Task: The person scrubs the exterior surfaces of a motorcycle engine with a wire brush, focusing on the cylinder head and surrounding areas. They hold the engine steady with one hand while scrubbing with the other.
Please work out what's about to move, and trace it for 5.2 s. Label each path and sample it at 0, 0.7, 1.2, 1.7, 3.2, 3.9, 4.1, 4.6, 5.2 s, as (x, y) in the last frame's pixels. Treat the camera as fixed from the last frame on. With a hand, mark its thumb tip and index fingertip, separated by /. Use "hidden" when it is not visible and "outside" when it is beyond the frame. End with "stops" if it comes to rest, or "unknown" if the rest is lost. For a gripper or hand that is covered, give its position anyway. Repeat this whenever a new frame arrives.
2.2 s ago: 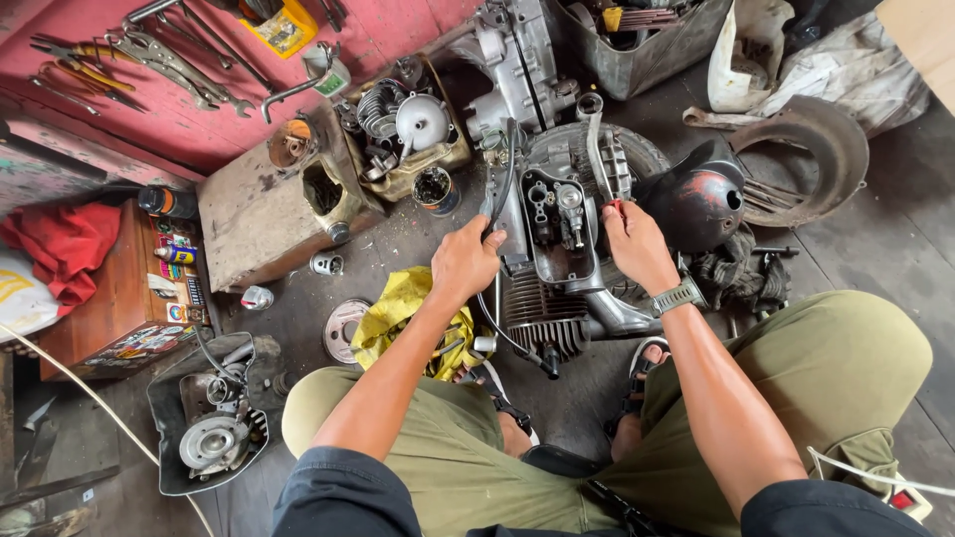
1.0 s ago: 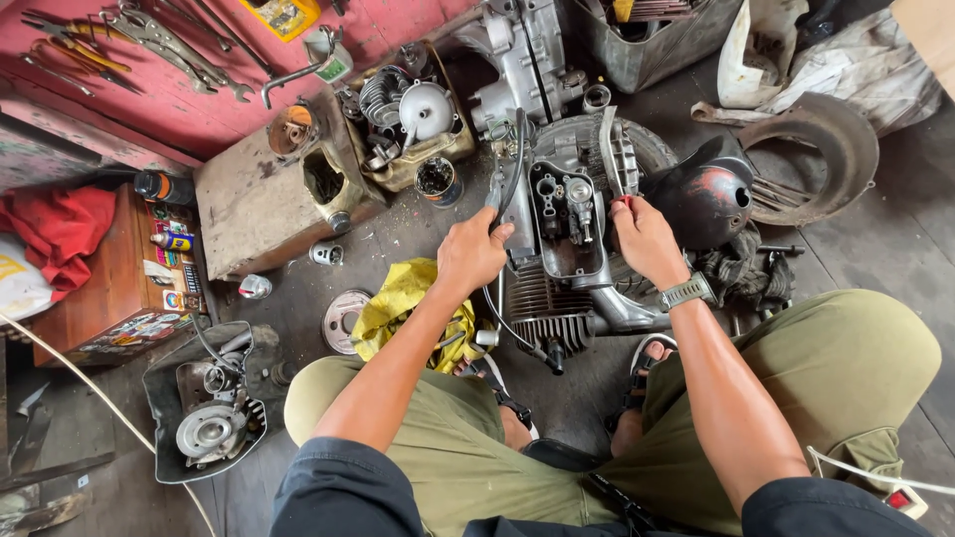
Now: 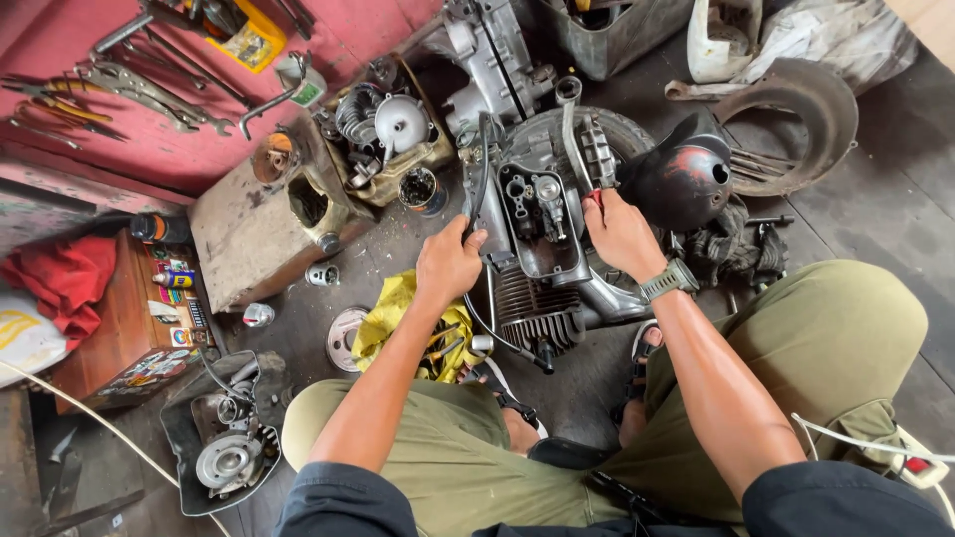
wire brush with red handle: (579, 163) (582, 168) (586, 193) (589, 200) stops
right hand: (588, 203)/(596, 212) (588, 204)/(593, 212) (610, 216)/(620, 199) (621, 231)/(624, 222) (613, 232)/(608, 246) (625, 229)/(610, 246) (617, 214)/(603, 251) (608, 207)/(609, 256) (600, 210)/(604, 261)

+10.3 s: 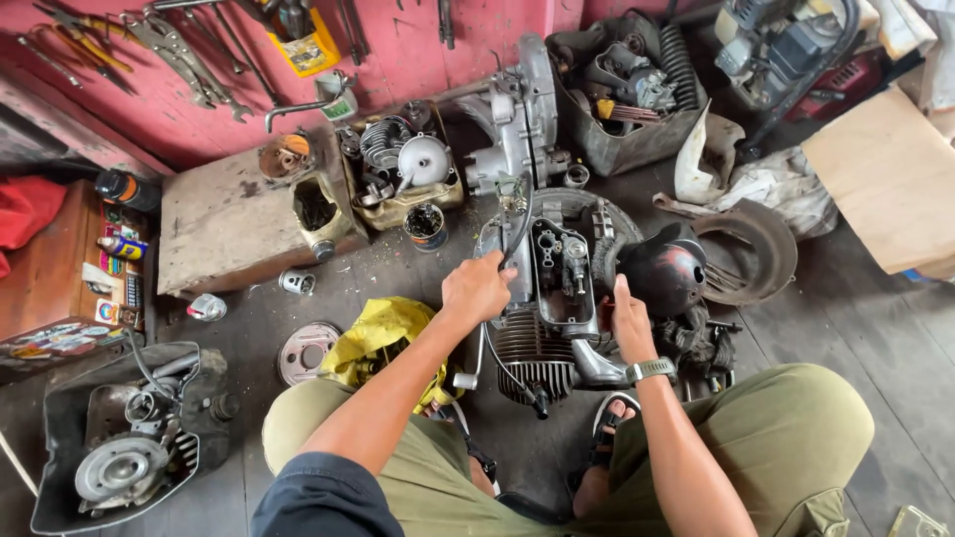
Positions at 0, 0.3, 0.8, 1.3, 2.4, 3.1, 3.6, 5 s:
wire brush with red handle: (609, 273) (599, 271) (640, 260) (622, 263) (621, 242) (610, 270) (609, 286) (599, 286)
right hand: (617, 282)/(601, 321) (602, 281)/(592, 309) (624, 288)/(639, 305) (641, 276)/(621, 312) (626, 258)/(623, 268) (620, 268)/(614, 312) (613, 277)/(600, 322) (613, 280)/(595, 310)

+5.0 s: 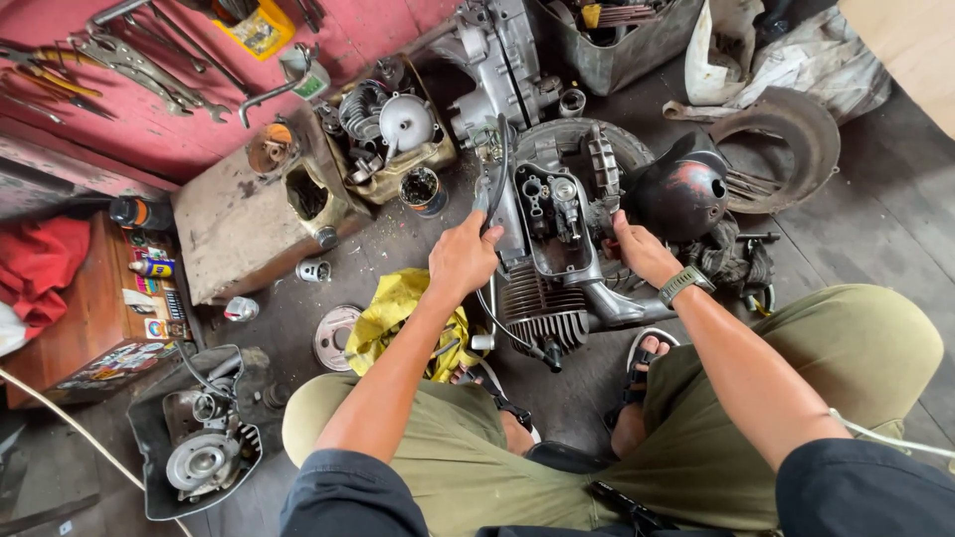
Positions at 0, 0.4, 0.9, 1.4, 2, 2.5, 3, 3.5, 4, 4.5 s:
right hand: (618, 213)/(607, 247) (629, 210)/(611, 235) (619, 210)/(613, 229) (623, 220)/(615, 239) (622, 213)/(616, 232) (620, 216)/(606, 253) (620, 216)/(607, 250) (615, 201)/(594, 255) (609, 213)/(599, 267) (614, 207)/(604, 245)

